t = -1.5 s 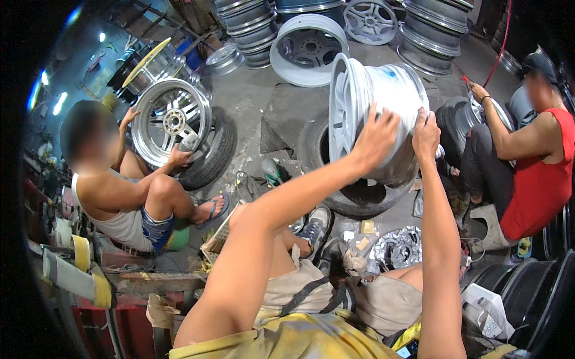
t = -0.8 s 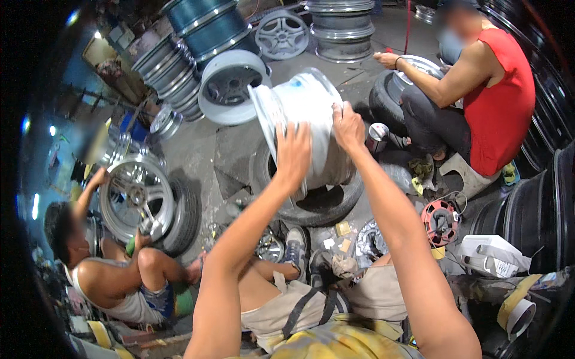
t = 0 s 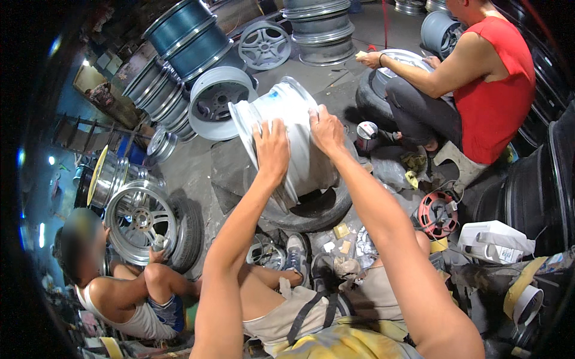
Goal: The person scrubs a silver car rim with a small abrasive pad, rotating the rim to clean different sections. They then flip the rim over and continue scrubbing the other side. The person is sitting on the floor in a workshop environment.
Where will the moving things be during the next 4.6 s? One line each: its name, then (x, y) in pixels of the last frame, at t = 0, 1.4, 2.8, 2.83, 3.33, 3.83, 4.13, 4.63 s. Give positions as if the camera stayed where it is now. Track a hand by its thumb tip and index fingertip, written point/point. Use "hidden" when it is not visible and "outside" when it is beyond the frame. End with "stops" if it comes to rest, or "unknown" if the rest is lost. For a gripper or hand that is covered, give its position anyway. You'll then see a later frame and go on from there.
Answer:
silver-gray five-spoke car rim: (286, 139) (283, 138) (282, 140) (280, 142) (284, 140) (279, 145) (270, 149) (260, 153)
left hand: (285, 142)/(283, 123) (296, 147)/(294, 129) (285, 134)/(282, 121) (285, 136)/(282, 122) (311, 191)/(310, 180) (236, 133)/(232, 134) (223, 142)/(225, 153) (196, 158)/(199, 172)
right hand: (312, 111)/(320, 115) (312, 113)/(319, 116) (309, 113)/(315, 117) (308, 113)/(315, 116) (309, 114)/(315, 118) (309, 118)/(316, 122) (296, 149)/(304, 153) (305, 214)/(306, 201)

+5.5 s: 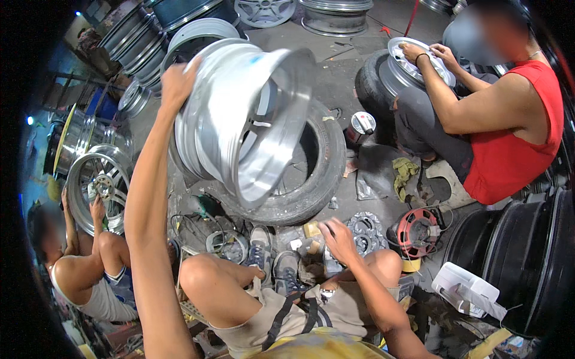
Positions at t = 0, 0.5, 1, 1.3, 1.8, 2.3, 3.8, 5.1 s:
silver-gray five-spoke car rim: (243, 121) (254, 114) (282, 180) (285, 180) (292, 176) (309, 195) (315, 197) (313, 200)
left hand: (201, 60)/(190, 75) (262, 40)/(239, 45) (353, 159)/(336, 156) (355, 184)/(344, 174) (361, 227)/(349, 209) (268, 150)/(257, 124) (242, 146)/(236, 166) (229, 202)/(222, 216)
right hand: (323, 229)/(325, 227) (326, 231)/(329, 233) (381, 211)/(369, 218) (354, 226)/(345, 222) (358, 242)/(342, 241) (348, 250)/(343, 251) (337, 247)/(343, 245) (342, 246)/(342, 248)

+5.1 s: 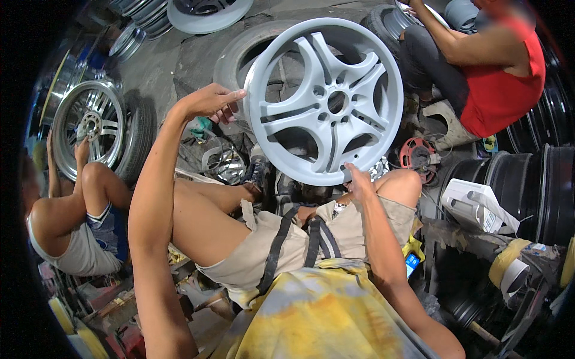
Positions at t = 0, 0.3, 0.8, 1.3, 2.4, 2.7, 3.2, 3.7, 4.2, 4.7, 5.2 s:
silver-gray five-spoke car rim: (325, 102) (326, 103) (326, 104) (338, 92) (313, 102) (309, 101) (318, 95) (326, 89) (336, 87) (336, 87) (330, 91)
small gray abrasive pad: hidden hidden hidden hidden hidden hidden hidden hidden (294, 170) (304, 148) (319, 118)
left hand: (244, 90)/(230, 112) (254, 82)/(238, 98) (277, 74)/(264, 85) (319, 22)/(307, 25) (245, 81)/(233, 94) (247, 76)/(233, 89) (254, 77)/(239, 87) (256, 75)/(240, 86) (294, 145)/(281, 141) (305, 112)/(297, 121) (296, 33)/(296, 33)
right hand: (346, 162)/(345, 167) (347, 167)/(346, 171) (349, 168)/(346, 173) (330, 181)/(332, 180) (315, 203)/(319, 201) (323, 202)/(324, 201) (330, 179)/(339, 173) (322, 189)/(327, 177) (320, 193)/(315, 185) (307, 168)/(322, 157) (313, 130)/(309, 110)

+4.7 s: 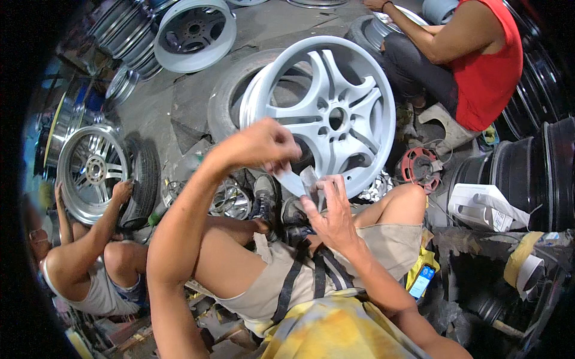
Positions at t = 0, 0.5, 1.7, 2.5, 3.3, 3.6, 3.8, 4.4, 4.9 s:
small gray abrasive pad: (298, 182) (311, 148) (286, 142) (297, 188) (303, 192) (272, 183) (262, 95) (370, 56) (280, 49)
left hand: (294, 147)/(288, 156) (275, 65)/(276, 64) (277, 66)/(282, 65) (274, 66)/(280, 65) (235, 108)/(232, 109) (232, 126)/(227, 132) (236, 122)/(230, 128) (207, 125)/(207, 127) (227, 116)/(224, 118)
right hand: (305, 201)/(319, 187) (307, 161)/(300, 142) (290, 153)/(277, 135) (298, 188)/(290, 173) (317, 198)/(306, 182) (291, 195)/(279, 175) (268, 123)/(266, 95) (361, 68)/(362, 57) (300, 62)/(293, 44)

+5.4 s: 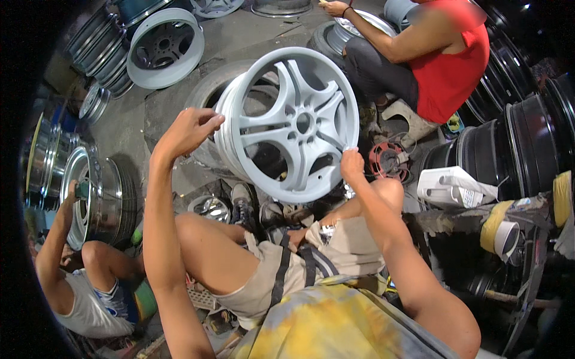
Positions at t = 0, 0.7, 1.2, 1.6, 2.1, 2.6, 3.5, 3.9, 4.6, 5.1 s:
silver-gray five-spoke car rim: (292, 123) (289, 122) (287, 125) (283, 127) (282, 130) (280, 134) (281, 131) (281, 132) (275, 131) (282, 131)
small gray abrasive pad: (350, 150) (331, 146) (308, 185) (248, 172) (369, 140) (364, 146) (364, 140) (364, 144) (357, 150) (356, 154)
left hand: (219, 119)/(212, 127) (236, 132)/(227, 147) (256, 171)/(253, 181) (239, 83)/(226, 90) (244, 74)/(226, 84) stops
right hand: (344, 150)/(347, 154) (326, 156)/(328, 159) (305, 173)/(302, 183) (256, 160)/(250, 168) (357, 149)/(358, 142) (350, 145)/(356, 147) (349, 138)/(353, 145) (349, 142)/(354, 152) (359, 162)/(364, 162) (356, 166)/(362, 161)

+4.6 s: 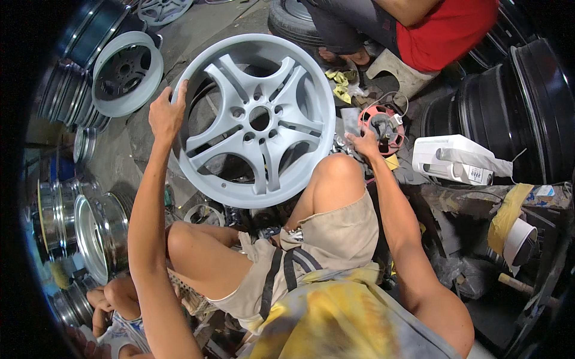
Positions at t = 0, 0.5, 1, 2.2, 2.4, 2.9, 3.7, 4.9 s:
small gray abrasive pad: (351, 122) (349, 127) (367, 119) (346, 122) (345, 110) (348, 102) (344, 126) (258, 29)
left hand: (195, 77)/(182, 92) (193, 77)/(180, 95) (193, 78)/(181, 94) (196, 80)/(184, 95) (196, 77)/(183, 92) (196, 76)/(184, 93) (192, 79)/(181, 96) (176, 79)/(183, 86)
right hand: (354, 135)/(362, 134) (351, 141)/(357, 134) (366, 132)/(372, 118) (337, 129)/(339, 114) (341, 125)/(341, 112) (342, 122)/(342, 106) (345, 141)/(343, 124) (254, 50)/(254, 38)

